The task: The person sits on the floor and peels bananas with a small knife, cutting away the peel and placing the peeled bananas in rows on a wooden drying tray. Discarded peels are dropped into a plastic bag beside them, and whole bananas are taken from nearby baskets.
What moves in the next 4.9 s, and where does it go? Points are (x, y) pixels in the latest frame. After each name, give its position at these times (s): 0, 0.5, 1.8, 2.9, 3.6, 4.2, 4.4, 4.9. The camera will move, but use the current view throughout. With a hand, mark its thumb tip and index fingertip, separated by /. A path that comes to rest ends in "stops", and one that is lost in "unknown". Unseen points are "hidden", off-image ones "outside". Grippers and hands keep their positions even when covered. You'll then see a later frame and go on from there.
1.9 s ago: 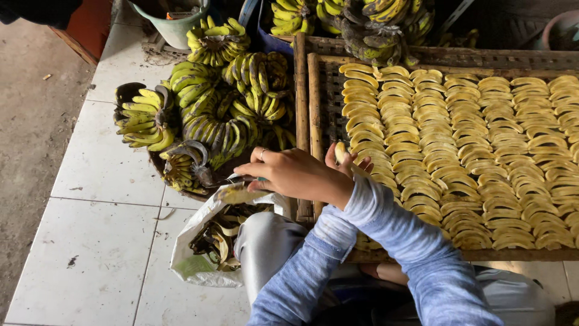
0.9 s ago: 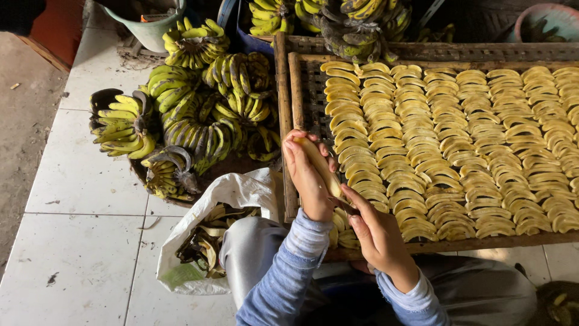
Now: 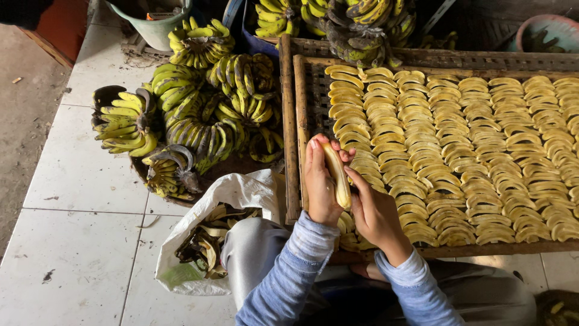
small knife with teal handle: hidden hidden (360, 163) (326, 164) (350, 173) (344, 169) (352, 182) (363, 196)
peeled banana: (337, 175) (342, 176) (334, 169) (298, 166) (332, 168) (319, 172) stops
left hand: (311, 143)/(326, 143) (325, 144)/(337, 146) (333, 146)/(350, 141) (289, 148)/(283, 139) (308, 141)/(291, 129) (239, 128)/(236, 125) (264, 148)/(259, 148) (262, 152)/(261, 142)
right hand: (353, 194)/(349, 167) (351, 172)/(349, 150) (370, 159)/(351, 151) (312, 175)/(326, 169) (336, 167)/(340, 168) (335, 178)/(338, 175) (344, 189)/(344, 182) (351, 200)/(350, 191)

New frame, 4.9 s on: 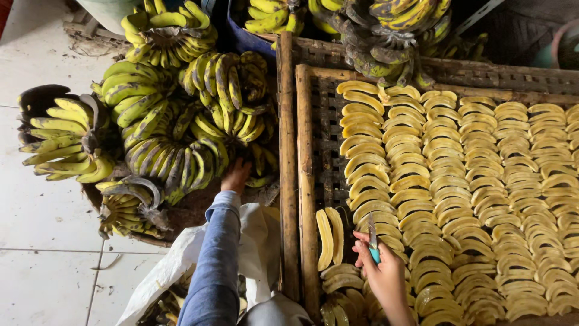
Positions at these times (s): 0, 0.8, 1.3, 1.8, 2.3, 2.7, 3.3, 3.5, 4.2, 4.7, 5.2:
small knife with teal handle: (373, 241) (350, 256) (397, 274) (375, 248) (390, 245) outside (425, 222) (413, 211) (463, 200) (461, 185) (396, 181)
green banana with dark patches: (246, 168) (307, 273) (349, 225) (353, 213) (368, 192) (360, 188) (390, 184) (383, 190) (385, 203) (351, 197) (348, 197)
left hand: (251, 166)/(250, 154) (274, 283)/(292, 248) (347, 212)/(333, 194) (356, 192)/(343, 169) (380, 191)/(384, 171) (358, 166)/(353, 173) (388, 187)/(393, 177) (379, 183)/(387, 171) (385, 190)/(372, 154) (337, 174)/(333, 166) (331, 178)/(327, 160)
right hand: (359, 246)/(357, 232) (338, 253)/(344, 221) (403, 289)/(418, 257) (389, 262)/(398, 242) (440, 273)/(466, 239) outside (411, 207)/(419, 203) (408, 200)/(409, 200) (472, 179)/(454, 171) (444, 178)/(454, 173) (389, 185)/(398, 174)

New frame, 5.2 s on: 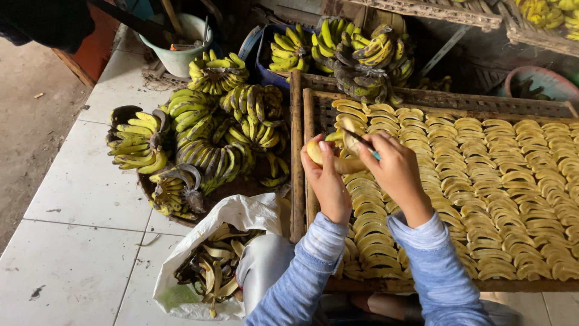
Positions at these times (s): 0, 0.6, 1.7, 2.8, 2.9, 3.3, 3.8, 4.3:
small knife with teal handle: (364, 143) (384, 182) (372, 227) (366, 227) (369, 226) (378, 214) (388, 200) (398, 187)
green banana with dark patches: (335, 161) (342, 172) (353, 185) (352, 190) (355, 191) (362, 200) (369, 209) (375, 206)
left hand: (322, 146)/(320, 137) (318, 142)/(319, 132) (329, 158)/(340, 157) (327, 160)/(337, 160) (332, 160)/(342, 160) (343, 166)/(354, 167) (358, 172)/(368, 175) (370, 172)/(392, 168)
right hand: (359, 145)/(365, 139) (358, 177)/(361, 139) (379, 233)/(379, 207) (375, 238)/(375, 212) (376, 234)/(374, 210) (376, 228)/(376, 204) (384, 210)/(383, 184) (399, 192)/(407, 174)

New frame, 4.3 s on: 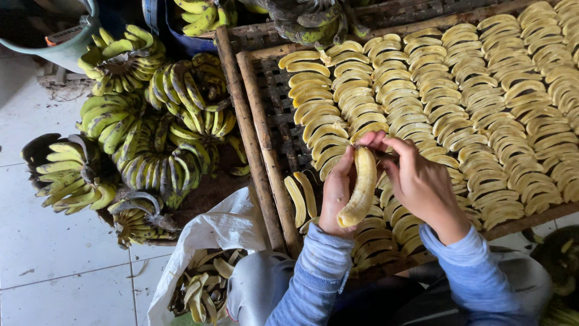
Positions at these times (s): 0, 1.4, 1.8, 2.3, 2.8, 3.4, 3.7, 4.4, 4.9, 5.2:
small knife with teal handle: (384, 156) (327, 169) (354, 160) (325, 129) (315, 123) (355, 163) (359, 174) (227, 249) (221, 289) (211, 289)
green banana with dark patches: (361, 187) (296, 197) (306, 190) (295, 134) (289, 138) (276, 138) stops
yellow-green banana: hidden hidden hidden hidden hidden (250, 145) (255, 148) (203, 208) (190, 241) (192, 265)
left hand: (347, 147)/(373, 135) (273, 156)/(271, 135) (296, 145)/(287, 128) (360, 134)/(339, 121) (369, 193)/(359, 169) (257, 148)/(253, 141) (261, 158)/(254, 152) (188, 214)/(209, 200) (180, 253)/(198, 236) (187, 276)/(192, 247)
right hand: (386, 160)/(392, 138) (320, 173)/(324, 163) (345, 154)/(334, 161) (306, 125)/(310, 126) (302, 134)/(309, 123) (345, 170)/(344, 160) (349, 180)/(347, 170) (247, 242)/(220, 228) (241, 281)/(211, 260) (206, 266)/(175, 239)

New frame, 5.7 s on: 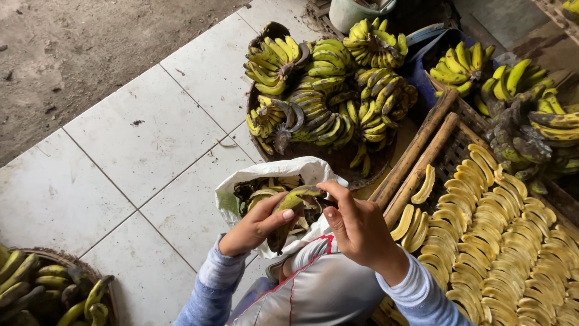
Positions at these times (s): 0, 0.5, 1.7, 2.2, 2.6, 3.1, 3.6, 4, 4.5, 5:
small knife with teal handle: (326, 201) (307, 185) (311, 179) (312, 183) (324, 176) (340, 177) (306, 197) (291, 210) (295, 208) hidden
yellow-green banana: (289, 210) (291, 192) (282, 178) (288, 171) (294, 174) (290, 172) (234, 176) (253, 169) (263, 175) (284, 193)
left hand: (291, 213)/(302, 205) (301, 204)/(287, 181) (277, 179)/(282, 162) (268, 171)/(286, 150) (314, 172)/(296, 152) (293, 180)/(277, 145) (215, 168)/(208, 147) (209, 158)/(213, 136) (227, 152)/(234, 134) (254, 161)/(265, 148)
right hand: (326, 207)/(323, 184) (317, 192)/(319, 186) (295, 196)/(302, 182) (303, 188)/(309, 177) (317, 178)/(319, 173) (327, 174)/(322, 170) (296, 203)/(298, 184) (295, 219)/(289, 192) (300, 216)/(295, 189) (301, 212)/(299, 183)

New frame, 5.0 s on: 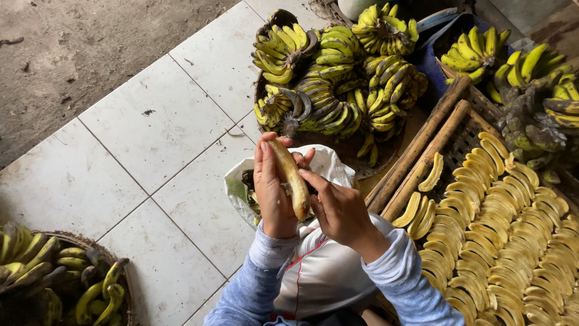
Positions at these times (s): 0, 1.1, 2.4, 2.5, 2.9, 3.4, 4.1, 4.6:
small knife with teal handle: hidden (485, 194) (452, 189) (450, 190) (445, 200) (457, 198) (462, 209) (458, 228)
yellow-green banana: (291, 178) (443, 161) (408, 182) (410, 182) (411, 184) (434, 192) (442, 200) (438, 193)
left hand: (261, 147)/(272, 134) (430, 128)/(453, 110) (411, 144)/(410, 132) (413, 145)/(411, 132) (418, 144)/(413, 134) (430, 150)/(435, 134) (424, 135)/(426, 117) (391, 123)/(398, 111)
right hand: (308, 197)/(306, 169) (443, 207)/(437, 160) (438, 175)/(441, 172) (434, 179)/(442, 176) (429, 193)/(437, 187) (462, 186)/(441, 186) (447, 194)/(449, 199) (446, 210)/(449, 209)

